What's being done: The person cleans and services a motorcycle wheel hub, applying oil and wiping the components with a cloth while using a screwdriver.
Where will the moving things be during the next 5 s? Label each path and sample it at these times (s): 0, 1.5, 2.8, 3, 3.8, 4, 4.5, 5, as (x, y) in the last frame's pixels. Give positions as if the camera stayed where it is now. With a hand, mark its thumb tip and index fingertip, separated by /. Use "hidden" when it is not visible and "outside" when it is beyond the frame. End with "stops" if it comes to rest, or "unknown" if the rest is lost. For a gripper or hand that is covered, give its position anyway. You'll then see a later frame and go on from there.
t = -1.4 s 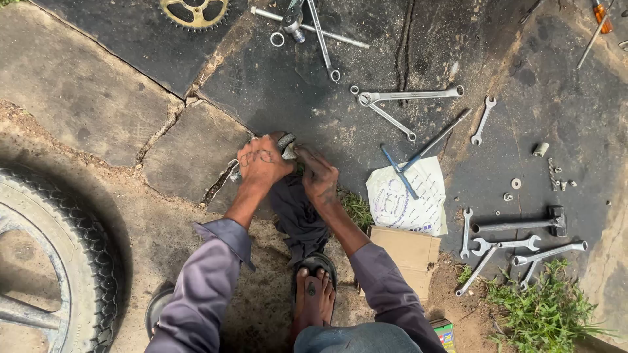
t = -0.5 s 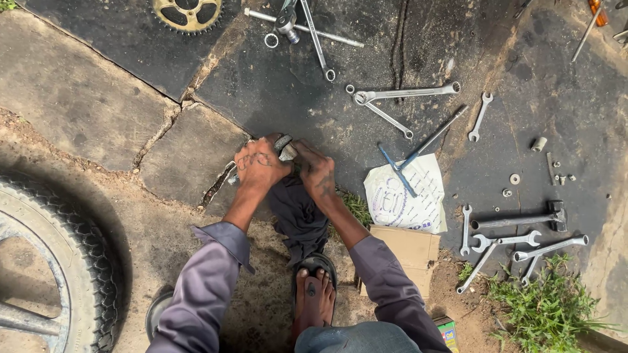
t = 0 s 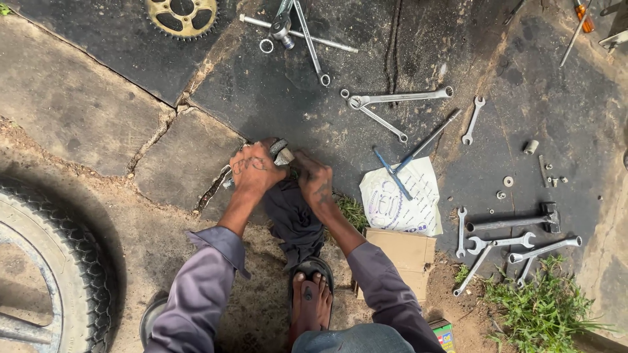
round brake plate with brake shoes: (277, 155) (261, 143) (248, 156) stops
small piece of sandpaper: hidden (311, 150) (273, 158) (278, 149) (270, 159) (276, 153) (264, 158) (264, 149)
left hand: (283, 168)/(272, 141) (274, 157)/(255, 127) (259, 163)/(247, 147) (260, 165)/(246, 148) (257, 163)/(246, 144) (259, 164)/(248, 150) stops
right hand: (306, 162)/(295, 148) (314, 155)/(316, 143) (277, 158)/(263, 152) (279, 154)/(266, 146) (279, 164)/(255, 159) (291, 163)/(264, 154) (272, 170)/(249, 161) (271, 164)/(251, 152)

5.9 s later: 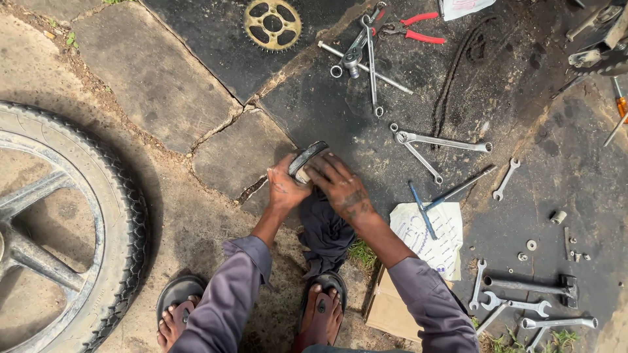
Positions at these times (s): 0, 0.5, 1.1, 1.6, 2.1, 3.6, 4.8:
small piece of sandpaper: (321, 165) (320, 167) (314, 158) (326, 164) (310, 169) (324, 179) (323, 158)
left hand: (311, 175)/(306, 157) (310, 173)/(305, 157) (305, 171)/(297, 158) (309, 177)/(287, 156) (306, 172)/(298, 154) (307, 174)/(312, 142) (308, 167)/(310, 139)
right hand: (327, 182)/(307, 169) (328, 182)/(309, 169) (326, 180)/(308, 160) (326, 179)/(317, 164) (319, 180)/(301, 170) (335, 177)/(323, 162) (330, 163)/(316, 156)

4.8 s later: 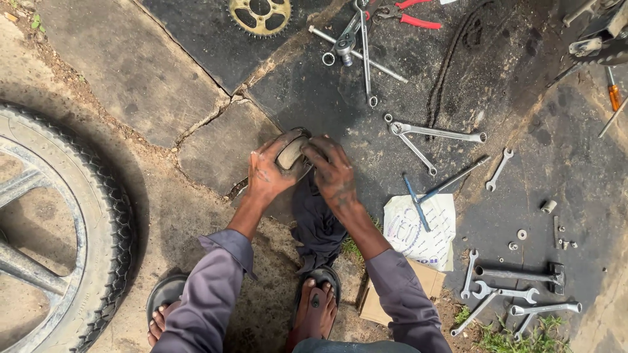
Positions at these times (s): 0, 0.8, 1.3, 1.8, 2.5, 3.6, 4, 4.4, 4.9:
round brake plate with brake shoes: (292, 152) (300, 156) (300, 153) (300, 153) (302, 157) (302, 156) (302, 158) (306, 159) (307, 161)
small piece of sandpaper: (312, 151) hidden hidden hidden (349, 152) (332, 165) (326, 168) (320, 159) hidden
left hand: (297, 160)/(298, 131) (303, 164)/(307, 133) (306, 165)/(307, 132) (304, 162)/(307, 133) (309, 163)/(307, 135) (312, 163)/(307, 136) (315, 167)/(310, 138) (306, 148)/(299, 137) (311, 152)/(299, 148)
right hand: (320, 155)/(305, 149) (321, 173)/(305, 161) (314, 178)/(302, 168) (306, 180)/(296, 171) (356, 148)/(359, 128) (337, 158)/(338, 149) (327, 161)/(321, 152) (326, 164)/(319, 154) (329, 168)/(313, 160)

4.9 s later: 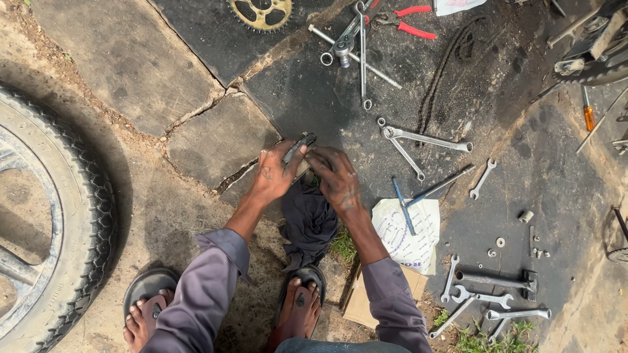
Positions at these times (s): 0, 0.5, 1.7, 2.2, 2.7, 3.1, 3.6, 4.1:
left hand: (305, 148)/(292, 144) (299, 145)/(287, 139) (293, 143)/(291, 143) (296, 143)/(293, 141) stops
right hand: (322, 165)/(307, 156) (319, 165)/(311, 153) (318, 158)/(313, 141) (313, 163)/(299, 152) (315, 171)/(308, 150) stops

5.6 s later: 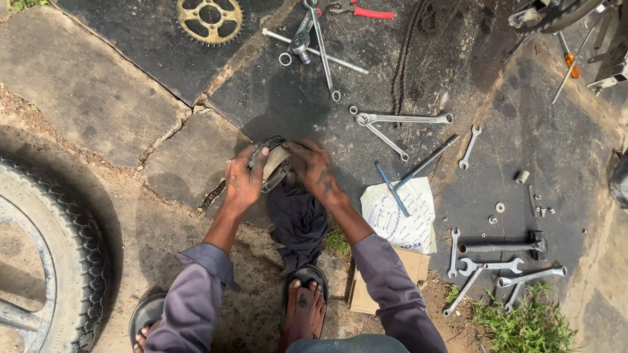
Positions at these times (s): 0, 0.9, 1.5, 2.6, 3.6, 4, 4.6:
right hand: (294, 156)/(285, 141) (299, 165)/(283, 152) (297, 166)/(283, 153) (303, 163)/(286, 152) (297, 159)/(288, 144) (297, 165)/(281, 159) (299, 156)/(290, 144)

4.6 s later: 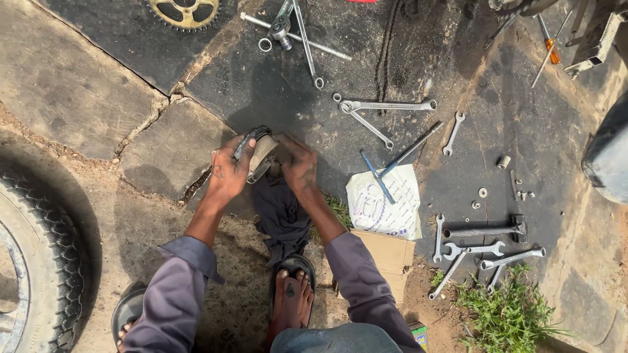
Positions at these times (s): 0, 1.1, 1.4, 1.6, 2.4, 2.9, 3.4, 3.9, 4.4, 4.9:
right hand: (285, 147)/(275, 135) (293, 149)/(279, 138) (288, 153)/(278, 139) (281, 156)/(270, 142) (293, 158)/(277, 145) (284, 162)/(270, 152) (287, 160)/(272, 145) (285, 167)/(266, 150) (277, 166)/(268, 159) (273, 179)/(265, 172)

